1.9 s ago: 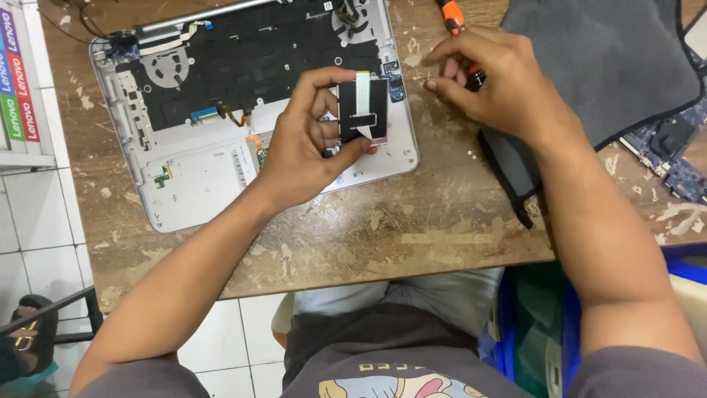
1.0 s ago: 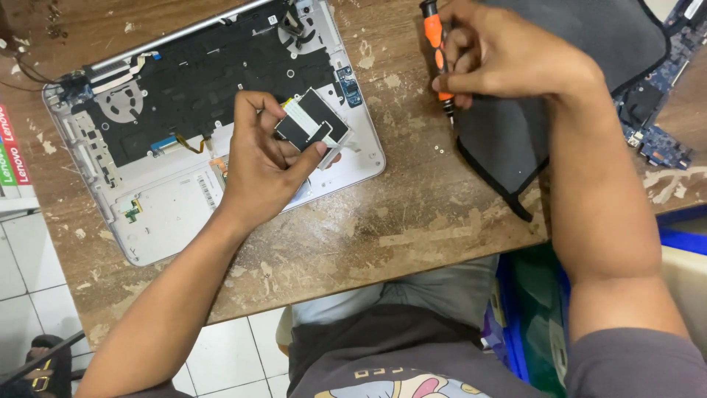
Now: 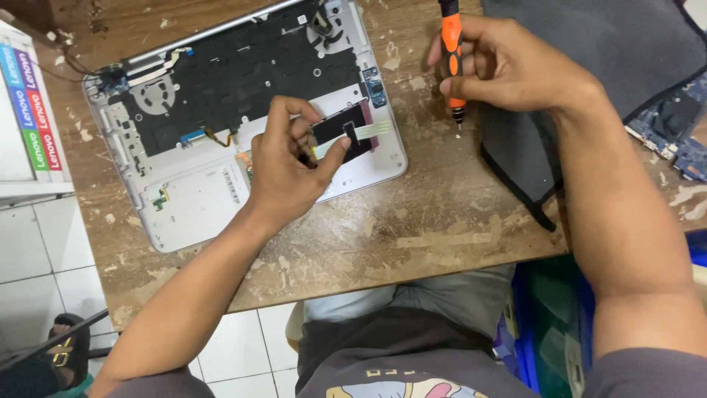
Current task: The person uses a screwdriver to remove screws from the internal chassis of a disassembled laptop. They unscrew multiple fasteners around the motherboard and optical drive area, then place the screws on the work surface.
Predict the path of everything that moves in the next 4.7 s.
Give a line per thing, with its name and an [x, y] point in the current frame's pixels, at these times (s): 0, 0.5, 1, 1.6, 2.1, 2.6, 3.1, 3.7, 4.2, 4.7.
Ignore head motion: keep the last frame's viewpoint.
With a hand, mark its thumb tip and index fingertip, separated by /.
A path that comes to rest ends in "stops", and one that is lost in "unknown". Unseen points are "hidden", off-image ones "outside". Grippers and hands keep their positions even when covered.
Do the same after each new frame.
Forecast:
black module with white ribbon cable: [342, 133] [362, 140] [366, 144] stops
orange and black screwdriver: [453, 57] [440, 77] [428, 57] [428, 57] [428, 57] [428, 57] [428, 57] [428, 57] [441, 91] [442, 88]
left hand: [347, 138]/[316, 123] [361, 156]/[351, 112] [372, 179]/[356, 115] [364, 169]/[353, 113] [366, 168]/[352, 110] [367, 169]/[354, 117] [369, 168]/[351, 117] [370, 167]/[351, 126] stops
right hand: [441, 90]/[431, 66] [443, 101]/[418, 12] [407, 120]/[387, 98] [391, 126]/[383, 131] [403, 119]/[392, 129] [405, 126]/[391, 131] [402, 128]/[390, 133] [398, 129]/[392, 131] [437, 70]/[444, 48] [431, 106]/[450, 61]

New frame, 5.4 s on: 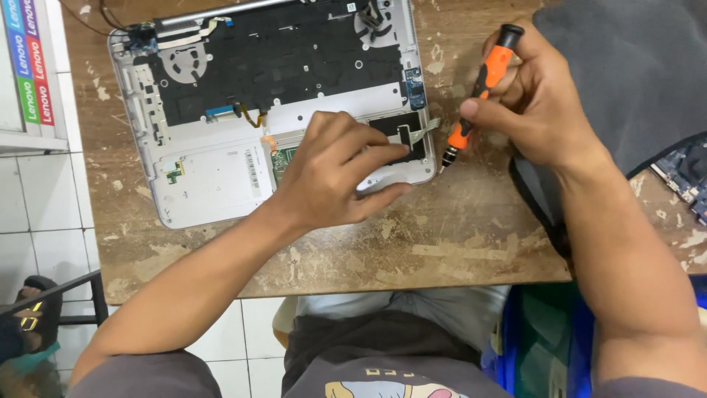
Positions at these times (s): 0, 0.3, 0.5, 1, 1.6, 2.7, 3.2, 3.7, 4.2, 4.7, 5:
orange and black screwdriver: [482, 93] [488, 93] [487, 95] [484, 100] [489, 101] [488, 114] [484, 120] [485, 119] [491, 126] [488, 132] [481, 138]
left hand: [410, 186]/[402, 152] [413, 180]/[404, 167] [413, 175]/[404, 164] [413, 168]/[402, 163] [408, 163]/[403, 158] [399, 158]/[394, 154] [396, 159]/[392, 156] [396, 158]/[392, 151] [388, 151]/[389, 144] stops
right hand: [459, 106]/[487, 74] [468, 103]/[502, 69] [466, 104]/[505, 74] [458, 112]/[499, 82] [463, 111]/[504, 80] [449, 130]/[508, 98] [445, 134]/[505, 103] [449, 125]/[509, 101] [459, 130]/[520, 109] [450, 139]/[512, 113] [446, 152]/[503, 119]

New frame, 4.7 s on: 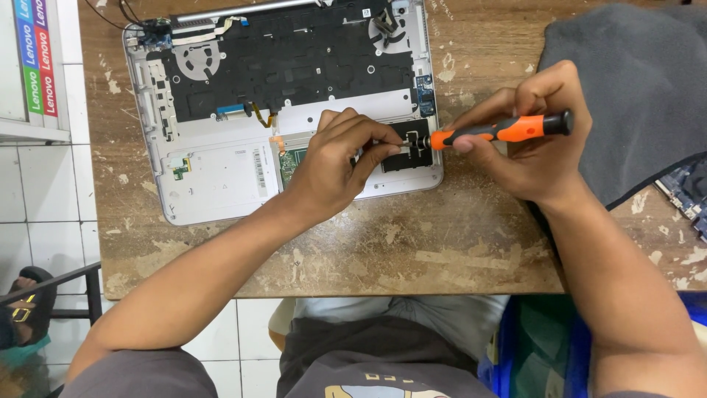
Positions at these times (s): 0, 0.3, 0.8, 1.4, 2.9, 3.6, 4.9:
orange and black screwdriver: [497, 133] [491, 138] [493, 123] [498, 118] [457, 157] stops
left hand: [396, 151]/[397, 143] [394, 149]/[396, 144] [399, 152]/[398, 142] [408, 168]/[408, 141] [412, 200]/[420, 149] [411, 198]/[422, 148] [412, 191]/[418, 149]
right hand: [459, 139]/[521, 115] [455, 151]/[513, 120] [454, 135]/[514, 104] [457, 129]/[516, 82] [447, 171]/[449, 138] [446, 174]/[454, 138] [435, 168]/[471, 145]

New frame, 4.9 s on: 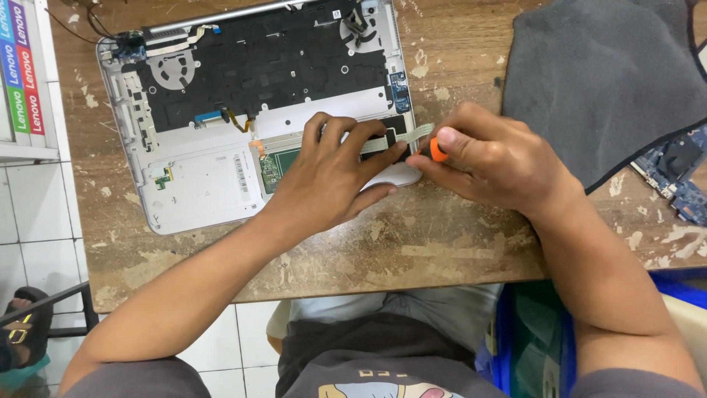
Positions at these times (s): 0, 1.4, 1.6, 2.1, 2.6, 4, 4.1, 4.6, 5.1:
orange and black screwdriver: [437, 148] [422, 149] [424, 144] [425, 146] [425, 135] [414, 137] [417, 130] [444, 113] [443, 112]
left hand: [395, 186]/[398, 145] [395, 183]/[397, 145] [397, 185]/[396, 145] [396, 183]/[408, 137] [395, 181]/[393, 147] [389, 171]/[389, 149] [389, 169]/[391, 146] [394, 174]/[392, 152] [399, 176]/[385, 161]
right hand: [415, 163]/[443, 136] [423, 164]/[429, 136] [407, 167]/[433, 128] [420, 167]/[428, 131] [407, 153]/[434, 113] [406, 163]/[418, 117] [412, 155]/[426, 114] [418, 143]/[482, 74] [418, 140]/[485, 71]

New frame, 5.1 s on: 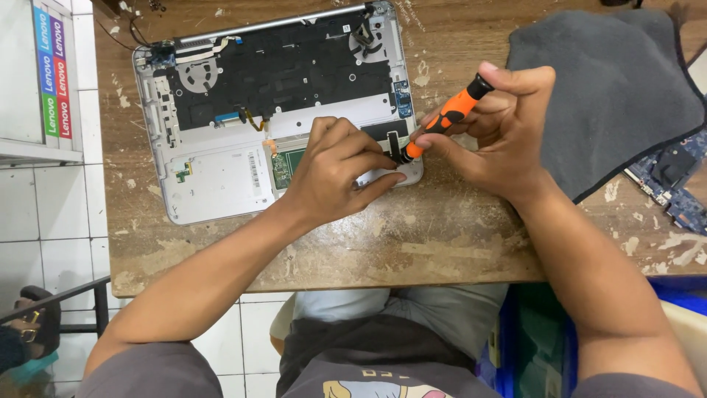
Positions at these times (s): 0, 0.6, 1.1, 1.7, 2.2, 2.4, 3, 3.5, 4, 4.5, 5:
black module with white ribbon cable: [388, 138] [387, 140] [387, 141] [386, 141] [387, 140] [387, 140] [386, 157] stops
orange and black screwdriver: [446, 117] [450, 117] [448, 127] [440, 138] [430, 153] [428, 153] [453, 131] [427, 115] [405, 92] [399, 129] [405, 117]
left hand: [404, 179]/[391, 165] [401, 174]/[391, 164] [402, 177]/[388, 166] [402, 177]/[387, 166] [399, 176]/[384, 167] [400, 178]/[386, 166] [369, 129]/[360, 112] [377, 130]/[367, 111] [371, 133]/[362, 113] [368, 126]/[360, 111] [339, 118]/[368, 113]
right hand: [423, 144]/[484, 80] [427, 139]/[494, 78] [422, 152]/[492, 89] [415, 166]/[480, 117] [410, 178]/[466, 137] [411, 180]/[462, 136] [427, 150]/[489, 120] [413, 123]/[457, 93] [398, 97]/[439, 50] [387, 146]/[420, 124] [393, 130]/[427, 100]

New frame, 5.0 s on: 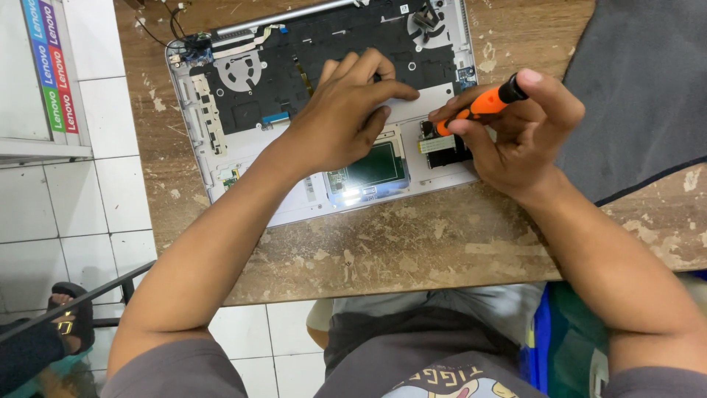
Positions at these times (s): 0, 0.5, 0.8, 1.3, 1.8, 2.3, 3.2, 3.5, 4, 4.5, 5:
orange and black screwdriver: [479, 108] [469, 112] [462, 117] [451, 123] [447, 122] [449, 117] [452, 113] [446, 118] [445, 110] [438, 121] [439, 112]
left hand: [380, 106]/[414, 99] [396, 113]/[415, 98] [402, 130]/[415, 100] stops
right hand: [457, 121]/[518, 90] [449, 127]/[501, 95] [442, 128]/[492, 100] [435, 138]/[477, 111] [428, 140]/[470, 109] [430, 137]/[468, 100] [428, 133]/[476, 103] [426, 137]/[457, 95] [419, 134]/[460, 87] [419, 142]/[448, 99] [408, 137]/[456, 95]

